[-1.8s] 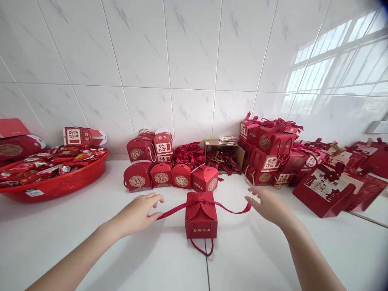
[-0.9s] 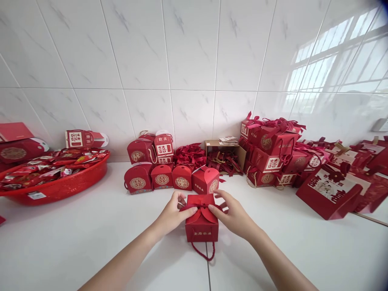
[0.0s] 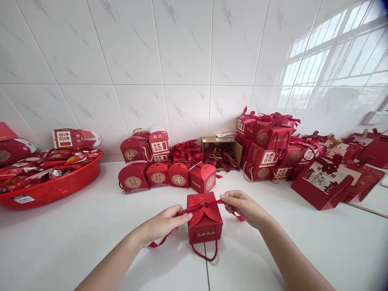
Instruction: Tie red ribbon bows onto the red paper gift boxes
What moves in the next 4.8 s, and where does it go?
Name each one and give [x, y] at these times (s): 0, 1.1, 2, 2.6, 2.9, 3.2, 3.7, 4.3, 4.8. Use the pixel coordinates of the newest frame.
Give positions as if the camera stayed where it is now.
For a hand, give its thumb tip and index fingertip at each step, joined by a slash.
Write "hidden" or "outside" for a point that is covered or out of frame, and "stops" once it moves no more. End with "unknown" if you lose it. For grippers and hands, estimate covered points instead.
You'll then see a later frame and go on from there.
red gift box with cord handle: [204, 221] [203, 222] [205, 223] [202, 226] [202, 229] [204, 230] [204, 229] [205, 226] [203, 230]
red satin ribbon: [203, 205] [208, 199] [204, 200] [204, 196] [204, 199] [203, 202] [202, 204] [203, 203] [205, 210]
left hand: [192, 212]/[183, 221] [203, 192]/[200, 182] [194, 202]/[185, 213] [207, 185]/[207, 185] [201, 199]/[199, 199] [200, 205]/[201, 207] [197, 206]/[198, 209] [197, 201]/[198, 203] [201, 210]/[201, 214]
right hand: [221, 196]/[229, 208] [208, 198]/[202, 198] [207, 199]/[205, 204] [202, 203]/[203, 215] [204, 199]/[204, 211] [206, 200]/[206, 200] [206, 205]/[202, 209] [206, 201]/[199, 209] [218, 206]/[213, 201]

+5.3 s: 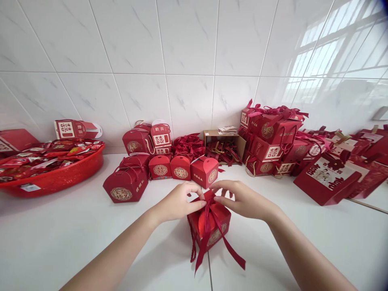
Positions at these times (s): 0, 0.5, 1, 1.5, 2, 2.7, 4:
left hand: [205, 203]/[205, 205] [202, 204]/[207, 206] [198, 198]/[200, 201] [198, 211]/[200, 206] [196, 216]/[198, 207] [205, 202]/[191, 213] [206, 202]/[201, 207]
right hand: [219, 199]/[209, 197] [217, 204]/[204, 206] [212, 213]/[198, 218] [212, 215]/[202, 224] [215, 213]/[199, 221] [214, 213]/[198, 221] [218, 195]/[213, 184]

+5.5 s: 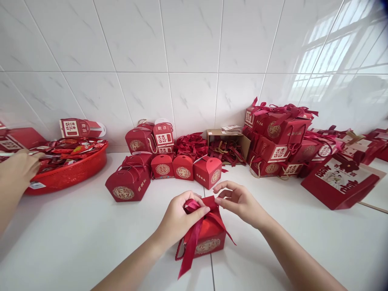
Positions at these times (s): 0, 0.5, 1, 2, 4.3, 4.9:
red gift box with cord handle: [205, 230] [205, 231] [206, 231] [242, 197] [244, 162] [244, 162]
red satin ribbon: [205, 213] [206, 212] [207, 210] [241, 176] [243, 155] [243, 155]
red paper gift box: [207, 171] [207, 171] [207, 171] [207, 171] [203, 198] [200, 201]
left hand: [208, 206]/[203, 208] [209, 209]/[202, 209] [206, 205]/[200, 207] [191, 193]/[196, 200] [193, 207]/[186, 177] [189, 209]/[194, 182]
right hand: [216, 200]/[217, 197] [215, 197]/[226, 209] [217, 193]/[220, 200] [244, 172]/[243, 178] unknown

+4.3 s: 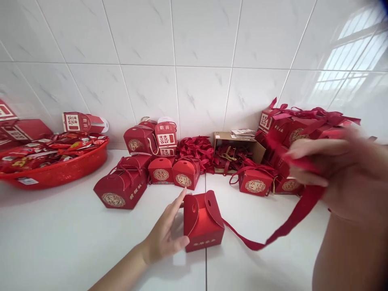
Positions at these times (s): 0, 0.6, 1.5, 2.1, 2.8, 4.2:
red paper gift box: [203, 222] [199, 229] [202, 231] [201, 232] [195, 232] [208, 230]
red satin ribbon: hidden [280, 250] [284, 253] [249, 228] [254, 207] [194, 209]
left hand: [188, 236]/[184, 191] [183, 240]/[193, 200] [199, 213]/[205, 209] [197, 207]/[200, 213] [177, 206]/[176, 197] [163, 206]/[161, 210]

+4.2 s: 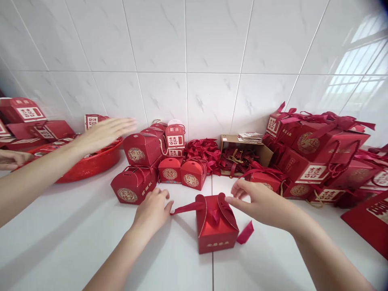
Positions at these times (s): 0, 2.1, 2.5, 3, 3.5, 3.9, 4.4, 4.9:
red satin ribbon: [203, 206] [211, 207] [213, 204] [214, 204] [215, 205] [215, 205] [215, 212] [217, 222]
left hand: [173, 202]/[171, 205] [188, 223]/[191, 213] [183, 202]/[188, 192] [178, 193]/[178, 189] [164, 183]/[160, 192] [153, 173]/[158, 174] [180, 142]/[180, 148] [201, 130]/[201, 131]
right hand: [228, 197]/[233, 198] [241, 208]/[239, 186] [260, 177]/[249, 160] [265, 171]/[258, 163] [272, 167]/[269, 173] [281, 166]/[278, 169] [283, 144]/[274, 151] [263, 128]/[256, 144]

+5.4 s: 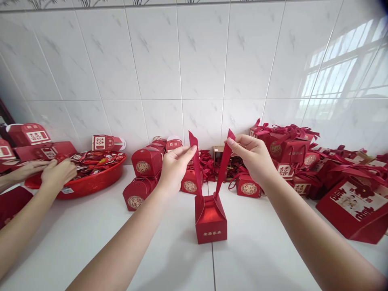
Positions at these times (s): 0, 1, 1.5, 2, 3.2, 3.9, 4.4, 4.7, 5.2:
red satin ribbon: [208, 198] [189, 200] [185, 201] [186, 202] [192, 208] stops
left hand: [197, 147]/[198, 148] [175, 144]/[179, 144] [194, 163]/[193, 170] [181, 175]/[182, 165] [179, 206]/[176, 204] [184, 205]/[176, 217] [185, 210]/[178, 216] [181, 212]/[172, 219] [178, 200]/[175, 195]
right hand: [228, 141]/[228, 148] [214, 139]/[212, 147] [195, 156]/[195, 159] [194, 175]/[184, 177] [208, 200]/[213, 212] [206, 210]/[210, 216] [207, 209]/[212, 215] [212, 208]/[219, 213] [211, 199]/[215, 208]

